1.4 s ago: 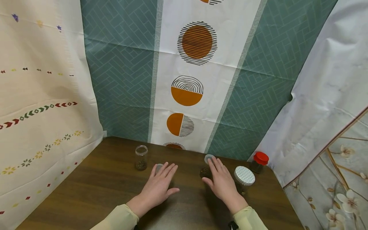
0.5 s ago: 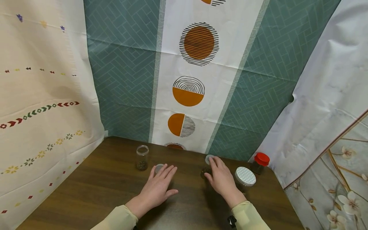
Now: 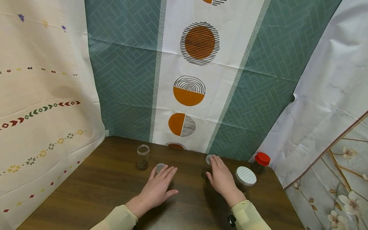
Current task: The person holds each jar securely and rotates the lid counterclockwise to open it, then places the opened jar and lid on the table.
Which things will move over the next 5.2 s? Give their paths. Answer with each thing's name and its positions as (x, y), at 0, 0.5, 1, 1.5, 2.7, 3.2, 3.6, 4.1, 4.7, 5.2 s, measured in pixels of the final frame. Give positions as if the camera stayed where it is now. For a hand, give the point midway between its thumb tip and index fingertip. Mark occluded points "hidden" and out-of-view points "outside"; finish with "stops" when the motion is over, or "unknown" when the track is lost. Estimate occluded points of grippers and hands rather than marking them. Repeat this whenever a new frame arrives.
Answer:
small clear jar with dark contents: (206, 170) (204, 172) (202, 176) (197, 181) (192, 189) (188, 191) (185, 192) (180, 191) stops
translucent round plastic lid: (210, 160) (209, 162) (205, 165) (200, 170) (195, 177) (192, 180) (191, 181) (189, 181) (188, 183) (187, 184)
left hand: (176, 180) (176, 181) (175, 183) (175, 184) (173, 187) (173, 189) (173, 190) (174, 192) stops
right hand: (207, 166) (205, 168) (202, 172) (197, 176) (191, 181) (186, 181) (184, 180) (183, 178) (182, 180) (182, 182)

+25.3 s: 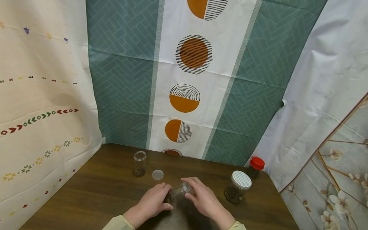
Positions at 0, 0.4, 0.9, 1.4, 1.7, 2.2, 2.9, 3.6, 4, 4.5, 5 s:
small clear jar with dark contents: (175, 193) (175, 193) (173, 193) (171, 193) (169, 193) (165, 191) (157, 189) (149, 185) (145, 182) (142, 180) (140, 179)
translucent round plastic lid: (186, 188) (186, 187) (189, 188) (190, 188) (190, 188) (188, 190) (182, 193) (169, 193) (163, 192) (156, 190) (154, 191)
left hand: (170, 202) (170, 201) (169, 200) (167, 200) (166, 200) (162, 199) (154, 196) (147, 191) (144, 188) (143, 185) (140, 184)
right hand: (180, 188) (181, 188) (183, 188) (183, 188) (183, 188) (180, 191) (174, 194) (166, 194) (160, 195) (154, 193) (153, 195)

